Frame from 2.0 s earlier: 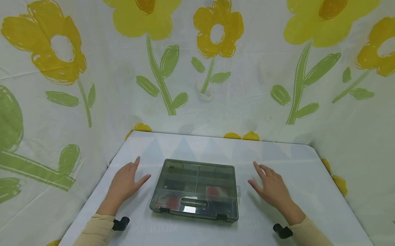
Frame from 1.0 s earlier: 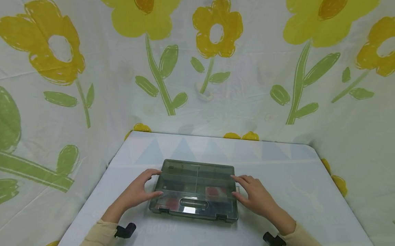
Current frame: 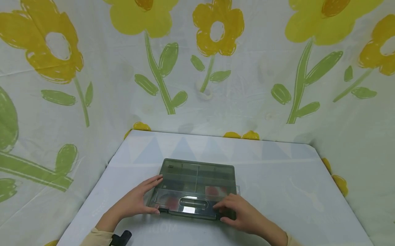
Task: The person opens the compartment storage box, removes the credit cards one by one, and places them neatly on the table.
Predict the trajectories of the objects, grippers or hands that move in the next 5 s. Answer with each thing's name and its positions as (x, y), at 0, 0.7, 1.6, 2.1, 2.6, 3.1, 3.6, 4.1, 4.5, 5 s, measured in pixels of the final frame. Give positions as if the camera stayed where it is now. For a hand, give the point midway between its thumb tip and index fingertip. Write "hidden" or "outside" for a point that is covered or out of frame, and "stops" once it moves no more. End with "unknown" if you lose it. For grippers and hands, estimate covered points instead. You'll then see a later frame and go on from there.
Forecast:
right hand: (216, 215) (217, 223) (219, 223) (218, 226) (217, 231) (212, 224) (199, 214) (185, 210) (171, 212) (159, 214)

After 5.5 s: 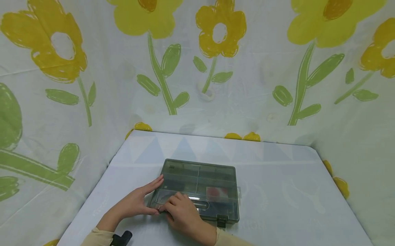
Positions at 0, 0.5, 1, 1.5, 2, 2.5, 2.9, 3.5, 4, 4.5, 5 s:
right hand: (161, 213) (162, 213) (161, 216) (159, 220) (159, 218) (172, 213) (184, 211) (208, 206) (228, 202) (231, 208) (231, 207)

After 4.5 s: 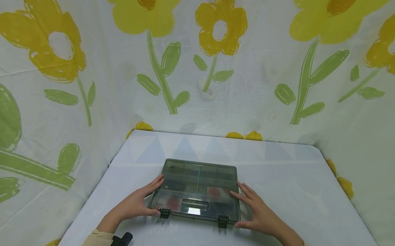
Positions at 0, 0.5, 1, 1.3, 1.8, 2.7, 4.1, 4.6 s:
left hand: (161, 196) (160, 197) (160, 197) (159, 192) (158, 197) (156, 188) (156, 155) (158, 140)
right hand: (232, 208) (232, 208) (232, 207) (233, 205) (233, 205) (235, 199) (243, 165) (243, 149)

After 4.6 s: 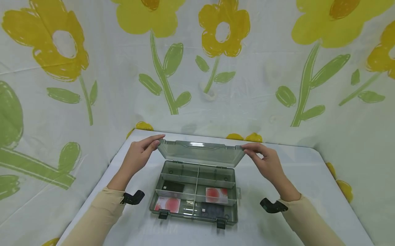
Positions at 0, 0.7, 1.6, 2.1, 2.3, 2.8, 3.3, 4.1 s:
left hand: (159, 140) (165, 131) (167, 141) (167, 148) (167, 149) (167, 150) (167, 151) (168, 153)
right hand: (244, 150) (240, 139) (236, 148) (234, 153) (233, 154) (232, 155) (231, 157) (230, 160)

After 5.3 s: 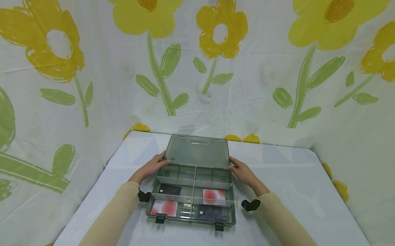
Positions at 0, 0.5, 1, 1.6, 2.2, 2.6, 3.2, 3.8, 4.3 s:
red and white credit card: (214, 197) (214, 197) (214, 197) (214, 197) (214, 197) (214, 197) (211, 196) (204, 196) (204, 196)
left hand: (165, 156) (163, 162) (161, 169) (159, 178) (159, 184) stops
right hand: (229, 162) (230, 164) (231, 167) (230, 173) (224, 183) (220, 190) (214, 193) stops

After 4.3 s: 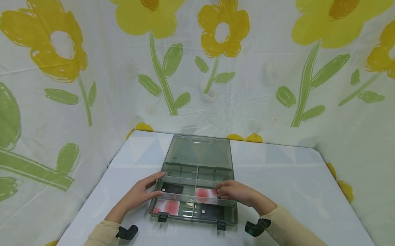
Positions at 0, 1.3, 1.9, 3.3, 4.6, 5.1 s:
red and white credit card: (206, 195) (205, 192) (203, 191) (206, 189) (230, 184) (248, 181)
right hand: (216, 191) (215, 184) (208, 183) (206, 184) (235, 180) (253, 178)

